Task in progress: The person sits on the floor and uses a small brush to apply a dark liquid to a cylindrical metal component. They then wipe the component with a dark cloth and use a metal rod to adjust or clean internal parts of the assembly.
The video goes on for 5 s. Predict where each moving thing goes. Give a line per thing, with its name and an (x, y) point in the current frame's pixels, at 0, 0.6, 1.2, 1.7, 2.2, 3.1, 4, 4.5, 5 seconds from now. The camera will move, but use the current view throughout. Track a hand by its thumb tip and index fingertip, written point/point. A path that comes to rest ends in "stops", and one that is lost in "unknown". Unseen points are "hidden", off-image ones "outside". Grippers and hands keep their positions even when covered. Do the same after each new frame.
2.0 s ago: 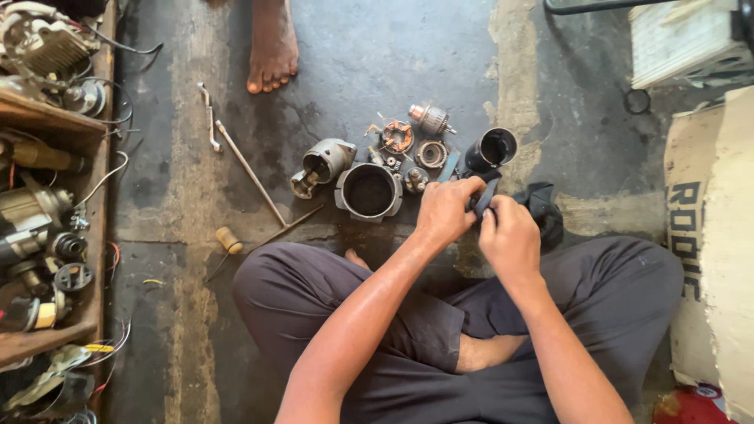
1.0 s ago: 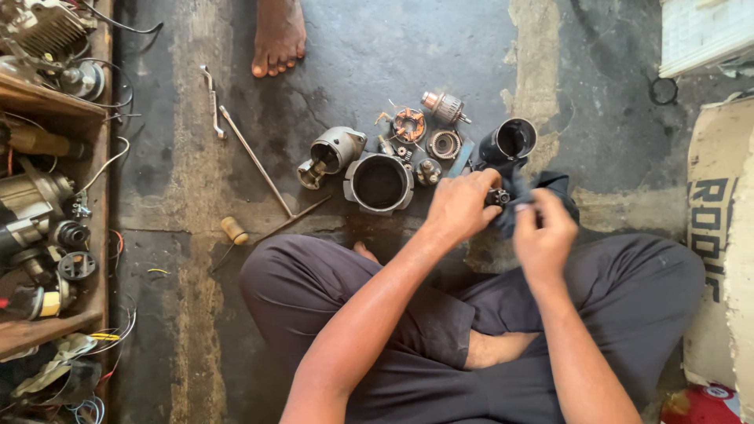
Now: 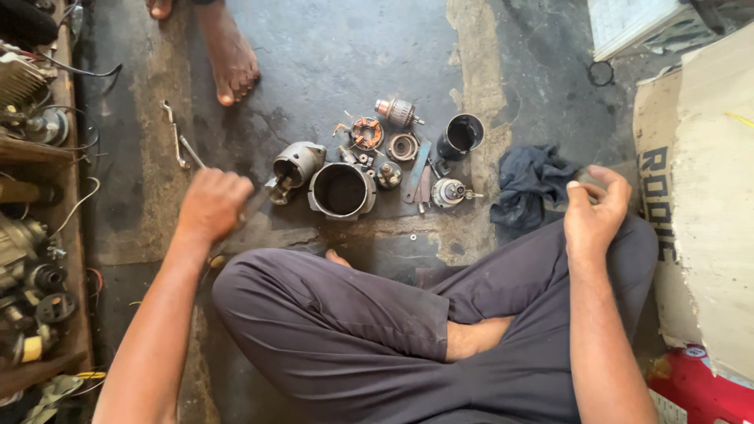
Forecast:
small cylindrical metal solenoid assembly: (449, 192) (449, 192) (473, 201) (469, 196) (472, 194) (472, 194) (474, 194) (469, 194) (467, 195)
metal T-handle wrench rod: (218, 188) (548, 221) (584, 203) (565, 207) (568, 216) (568, 214) (547, 194) (567, 199) (553, 191)
left hand: (241, 196)/(241, 192) (594, 195)/(606, 155) (486, 215)/(485, 190) (480, 212)/(480, 187) (482, 212)/(482, 187) (485, 211)/(485, 186) (461, 196)/(482, 178) (471, 207)/(473, 182) (470, 207)/(473, 183)
right hand: (574, 187)/(594, 172) (509, 225)/(514, 208) (525, 193)/(530, 187) (519, 195)/(524, 191) (525, 201)/(524, 196) (512, 197)/(523, 195) (501, 195)/(506, 187) (507, 193)/(522, 176) (529, 186)/(540, 184)

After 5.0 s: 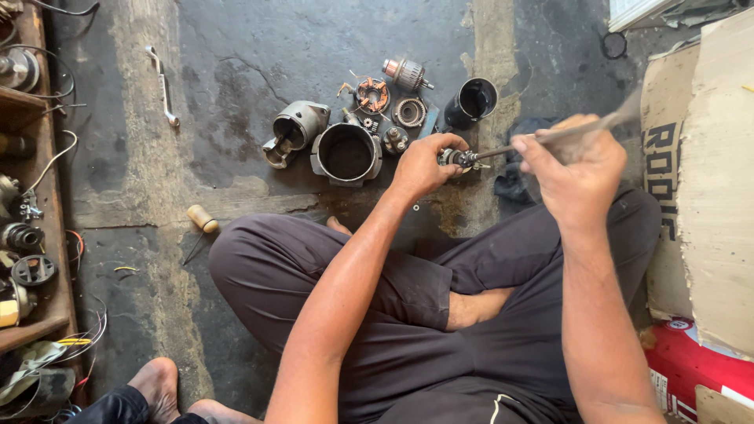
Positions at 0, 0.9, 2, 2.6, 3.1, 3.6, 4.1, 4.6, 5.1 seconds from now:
metal T-handle wrench rod: (554, 137) (565, 131) (568, 128) (538, 136) (520, 128) (509, 131) (500, 137) (504, 127) (512, 123)
left hand: (461, 171)/(464, 146) (451, 168)/(457, 141) (473, 170)/(475, 144) (471, 160)/(476, 140) (463, 156)/(466, 138) (460, 161)/(463, 142) stops
right hand: (526, 138)/(537, 136) (538, 135)/(544, 109) (536, 135)/(544, 110) (525, 148)/(526, 127) (517, 144)/(514, 113) (503, 140)/(505, 116) (500, 139)/(500, 123) (498, 132)/(503, 117) (512, 131)/(509, 108)

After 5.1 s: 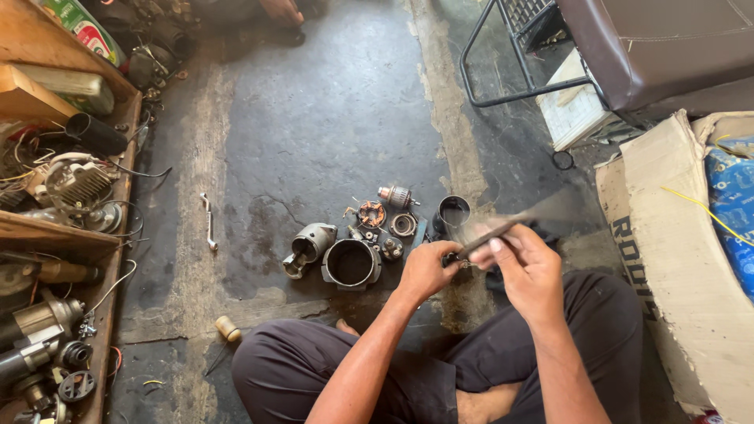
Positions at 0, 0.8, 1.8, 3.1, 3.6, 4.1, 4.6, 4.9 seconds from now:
small cylindrical metal solenoid assembly: (452, 258) (455, 259) hidden (462, 266) (465, 264) (470, 269) stops
metal T-handle wrench rod: (491, 234) (500, 242) (474, 263) (502, 242) (509, 235) (516, 235) (511, 235) (508, 241)
left hand: (460, 265)/(461, 251) (460, 267)/(463, 251) (461, 264)/(467, 257) (467, 271)/(468, 254) (472, 263)/(475, 248) stops
right hand: (492, 241)/(487, 223) (476, 243)/(493, 219) (492, 247)/(486, 222) (501, 247)/(498, 224) (496, 242)/(497, 224) (504, 248)/(502, 224) (498, 249)/(497, 226) (483, 237)/(503, 241)

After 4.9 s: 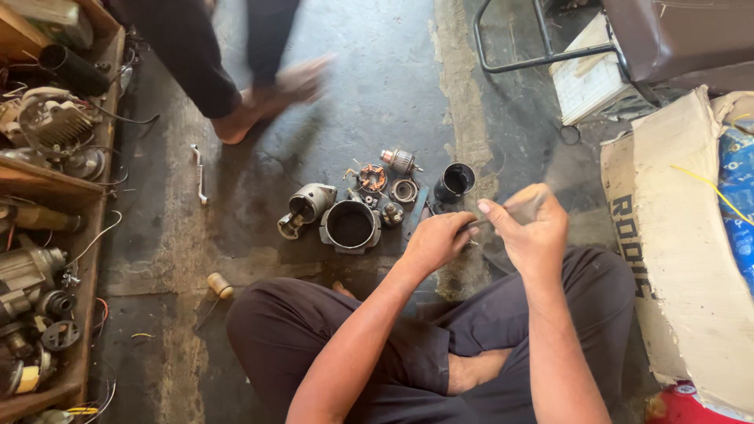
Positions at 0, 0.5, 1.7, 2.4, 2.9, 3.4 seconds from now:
metal T-handle wrench rod: (512, 206) (500, 204) (496, 196) (505, 199) stops
steel-headed hammer: hidden hidden (461, 85) (651, 184) (625, 162) (582, 168)
left hand: (476, 231)/(473, 219) (463, 226)/(467, 217) (457, 226)/(462, 218) stops
right hand: (487, 201)/(508, 206) (539, 251)/(545, 226) (468, 80)/(449, 43) (636, 212)/(618, 175) (618, 201)/(595, 175) (593, 194)/(588, 172)

